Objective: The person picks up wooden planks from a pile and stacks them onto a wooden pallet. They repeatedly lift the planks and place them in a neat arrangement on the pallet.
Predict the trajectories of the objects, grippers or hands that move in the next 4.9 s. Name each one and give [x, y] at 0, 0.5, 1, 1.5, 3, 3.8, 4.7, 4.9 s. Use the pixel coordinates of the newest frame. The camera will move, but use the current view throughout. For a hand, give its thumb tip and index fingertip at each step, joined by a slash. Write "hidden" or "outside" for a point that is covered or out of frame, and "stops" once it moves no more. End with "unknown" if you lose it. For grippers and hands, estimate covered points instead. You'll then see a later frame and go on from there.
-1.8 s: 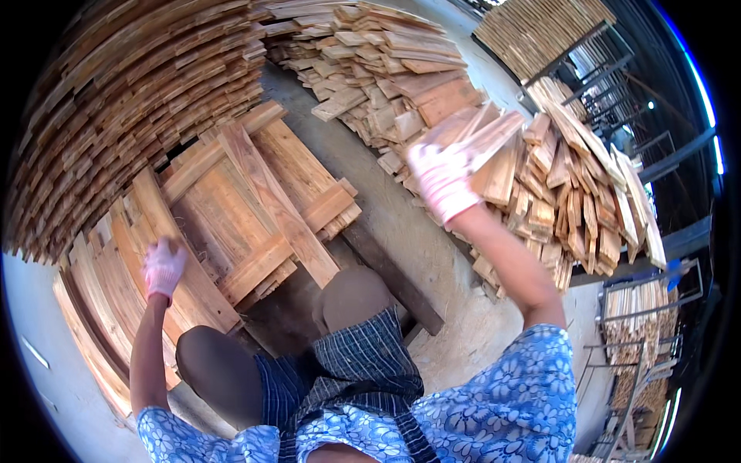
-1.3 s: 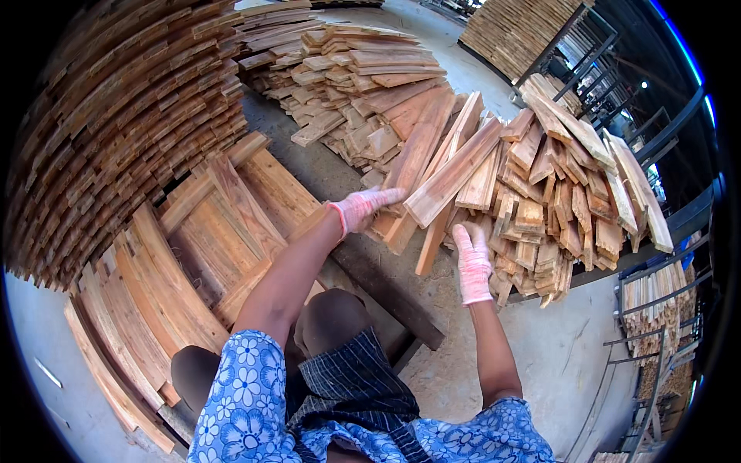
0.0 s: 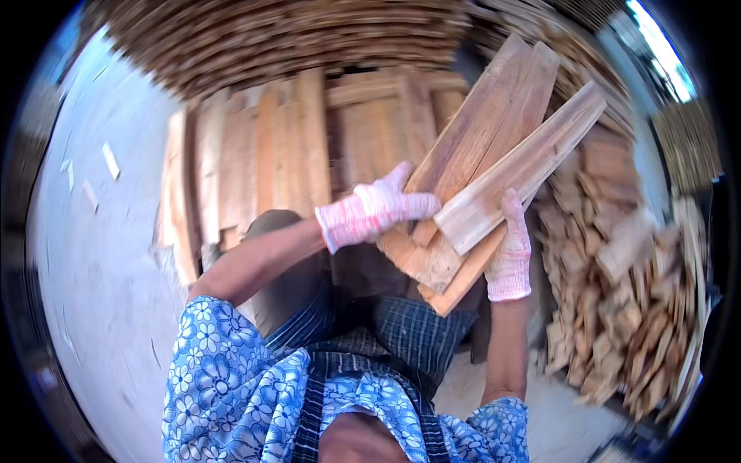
bunch of short wooden planks: [486, 168] [236, 168] [220, 161] hidden hidden hidden hidden hidden
long dark-grained plank: [419, 122] [419, 122] [419, 122] [419, 122] [419, 122] [419, 122] [318, 183] [318, 174]
long pale plank: [521, 168] [289, 166] [289, 166] [273, 176] [255, 184] stops
short orange plank: [469, 272] [377, 160] [371, 150] [365, 155] [364, 156] [343, 166] [342, 217] hidden
left hand: [438, 204]/[397, 165] [234, 219]/[210, 209] [236, 193]/[224, 163] [289, 172]/[273, 152] [349, 159]/[338, 148] [374, 154]/[370, 145] [327, 141]/[301, 120] [299, 138]/[278, 126]
right hand: [505, 193]/[482, 178] [368, 164]/[376, 151] [353, 148]/[379, 126] [353, 160]/[369, 130] [416, 136]/[437, 106] [423, 141]/[441, 124] [375, 125]/[392, 111] [353, 129]/[366, 116]

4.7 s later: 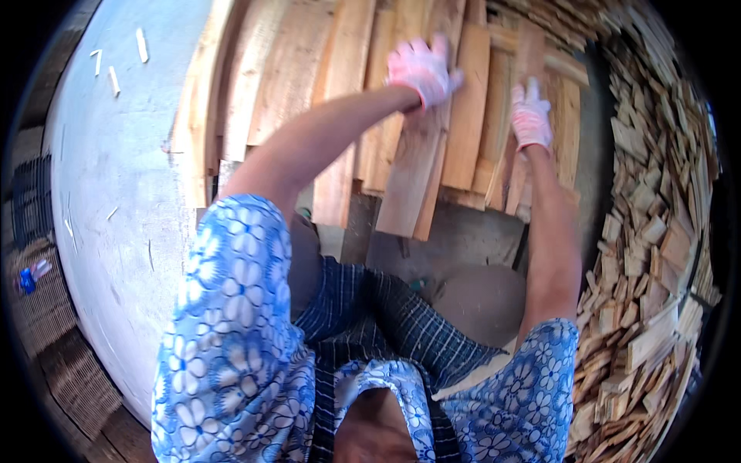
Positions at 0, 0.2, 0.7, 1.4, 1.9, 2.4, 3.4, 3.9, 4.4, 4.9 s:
long dark-grained plank: [426, 122] [425, 107] [444, 115] [404, 68] [422, 79] stops
long pale plank: [345, 98] [345, 98] [276, 77] hidden hidden hidden hidden hidden hidden hidden
bunch of narrow planks: hidden hidden hidden [190, 110] [205, 98] [249, 104] [295, 109] [293, 110] [289, 116] [296, 125]
narrow pinkish plank: hidden hidden hidden hidden hidden hidden [546, 131] [509, 116] stops
left hand: [452, 74]/[427, 34] [420, 54]/[394, 28] [314, 50]/[300, 22] [206, 94]/[183, 69] [206, 82]/[189, 76] [222, 75]/[244, 70] [281, 73]/[290, 76] [287, 72]/[296, 74] [279, 78]/[290, 84] [287, 77]/[314, 86]
right hand: [508, 83]/[529, 78] [482, 74]/[499, 67] [428, 60]/[462, 32] [401, 79]/[398, 37] [236, 101]/[255, 80] [219, 118]/[247, 62] [555, 136]/[566, 124] [512, 104]/[518, 79] [403, 82]/[409, 50] [392, 43]/[423, 16]

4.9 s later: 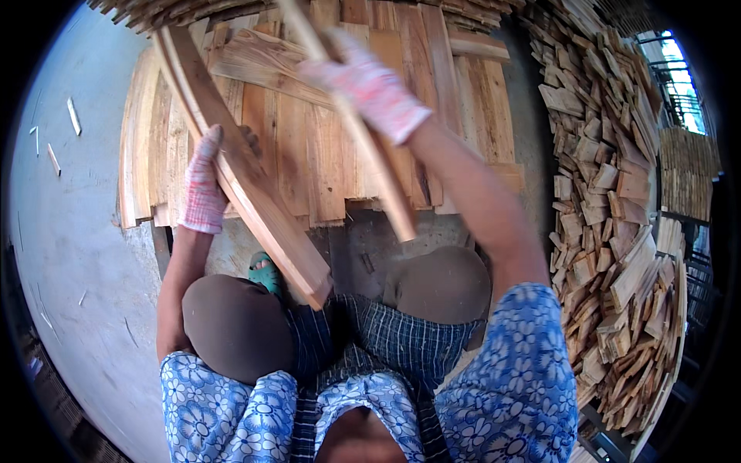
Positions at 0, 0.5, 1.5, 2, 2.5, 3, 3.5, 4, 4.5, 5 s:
long dark-grained plank: [301, 79] [301, 79] [268, 98] [239, 27] [209, 33] [191, 31] stops
bunch of narrow planks: [237, 174] [235, 173] [215, 274] [222, 229] [215, 236] [157, 250] [188, 183] [213, 180] stops
narrow tan plank: [353, 122] [493, 120] [398, 88] [398, 88] [398, 88] [398, 88] [398, 88] [398, 88] [462, 98] [489, 104]
left hand: [218, 131]/[246, 131] [216, 138]/[228, 139] [199, 268]/[217, 261] [225, 218]/[248, 207] [237, 223]/[260, 216] [204, 241]/[226, 224] [199, 119]/[195, 128] [209, 126]/[200, 122] [212, 132]/[196, 123] [200, 148]/[182, 134]
right hand: [306, 75]/[334, 37] [479, 113]/[497, 93] [295, 116]/[272, 87] [260, 49]/[244, 21] [231, 41]/[211, 28] [257, 258]/[223, 209] [278, 176]/[242, 164] [256, 83]/[238, 61] [239, 52]/[217, 45] [484, 139]/[512, 116]

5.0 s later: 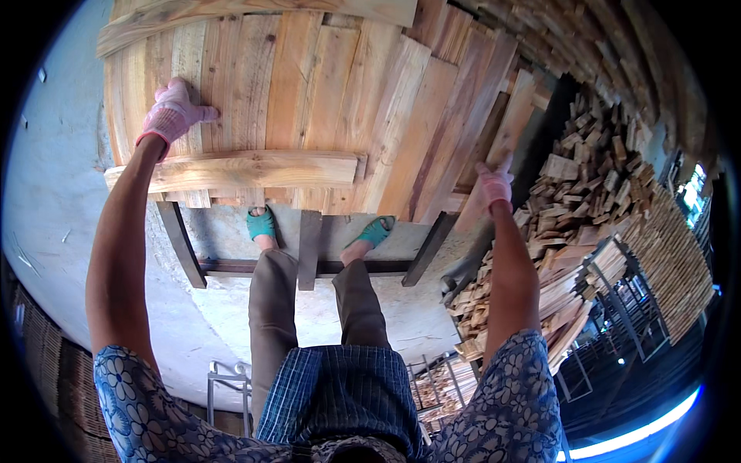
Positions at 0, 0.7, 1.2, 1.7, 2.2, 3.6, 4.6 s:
narrow tan plank: [500, 148] [478, 144] [468, 146] stops
bunch of long planks: hidden hidden hidden [539, 392] [521, 382] [492, 406] [234, 271]
long knotted plank: hidden hidden hidden hidden [508, 383] [467, 397] [279, 232]
left hand: [209, 115]/[183, 88] [189, 103]/[169, 91] [349, 125]/[337, 78] [345, 134]/[352, 102] [486, 390]/[492, 371] [471, 411]/[476, 378] [225, 293]/[212, 228]
right hand: [479, 165]/[514, 154] [451, 148]/[464, 128] [455, 197]/[457, 180] [438, 311]/[453, 296] [513, 391]/[511, 397] [471, 404]/[463, 383] [282, 240]/[293, 202]

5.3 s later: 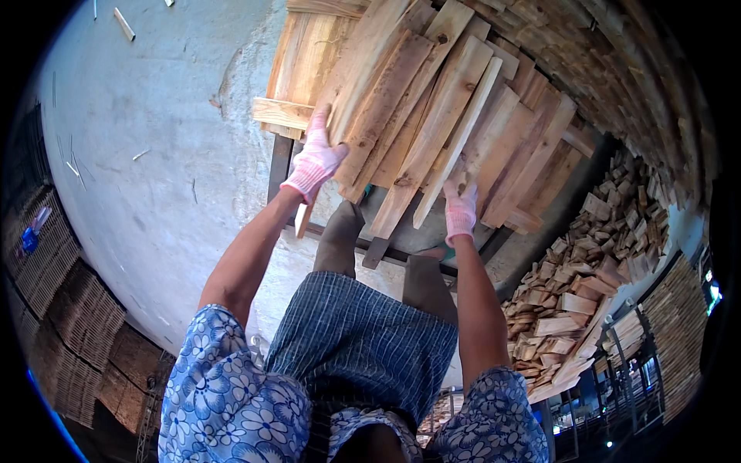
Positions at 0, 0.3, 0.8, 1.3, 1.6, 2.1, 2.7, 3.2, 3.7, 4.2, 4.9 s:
bunch of long planks: [365, 98] [381, 99] [430, 114] [430, 114] [430, 114] [380, 110] [314, 133] [305, 109] [320, 83] [327, 91] [424, 144]
long knotted plank: [434, 133] [434, 133] [434, 133] [434, 133] [441, 129] [420, 135] [467, 138] [467, 123] [467, 123] [467, 123] hidden
thin whitish plank: [460, 139] [455, 135] [530, 195] [542, 179] [539, 170] [547, 180] [547, 180] hidden hidden hidden hidden
pair of short planks: hidden hidden hidden hidden hidden hidden [425, 111] [430, 107] [389, 94] [403, 133] [513, 174]
left hand: [349, 145]/[329, 108] [393, 142]/[365, 97] [470, 218]/[456, 172] [528, 211]/[519, 176] [431, 201]/[414, 163] [392, 127]/[368, 90] [326, 144]/[294, 111] [324, 124]/[291, 94] [340, 109]/[323, 77] [348, 105]/[315, 71] [412, 127]/[405, 129]
right hand: [448, 183]/[471, 174] [434, 152]/[466, 144] [503, 199]/[517, 199] [537, 183]/[525, 180] [519, 178]/[529, 181] [451, 145]/[476, 122] [458, 127]/[486, 104] [397, 126]/[408, 100] [379, 101]/[420, 84] [397, 145]/[434, 122] [491, 176]/[520, 164]

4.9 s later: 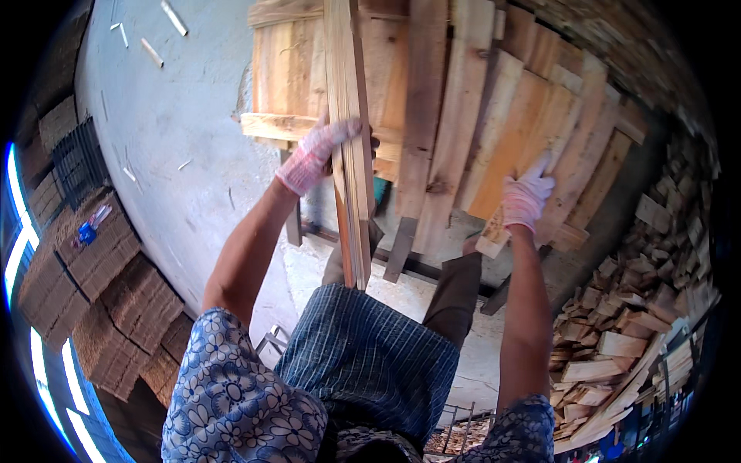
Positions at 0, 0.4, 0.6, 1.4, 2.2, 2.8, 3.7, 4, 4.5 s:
bunch of long planks: [350, 139] [503, 170] [523, 179] [514, 225] [369, 113] [404, 110] [403, 118] [390, 121] [412, 138]
pair of short planks: [538, 168] [553, 192] [603, 190] [589, 177] stops
slim light-brown plank: hidden hidden hidden hidden [630, 400] [582, 379] [606, 188] [605, 168] [612, 181]
left hand: [356, 122]/[367, 125] [483, 188]/[459, 149] [511, 185]/[491, 157] [465, 216]/[463, 196] [380, 104]/[343, 83] [403, 122]/[359, 101] [400, 125]/[349, 100] [392, 125]/[351, 111] [421, 126]/[368, 102]
right hand: [512, 173]/[547, 154] [529, 201]/[569, 183] [586, 196]/[613, 180] [502, 180]/[514, 149] [643, 381]/[654, 392] [552, 393]/[575, 391] [602, 194]/[613, 197] [586, 189]/[604, 188] [607, 192]/[620, 187]

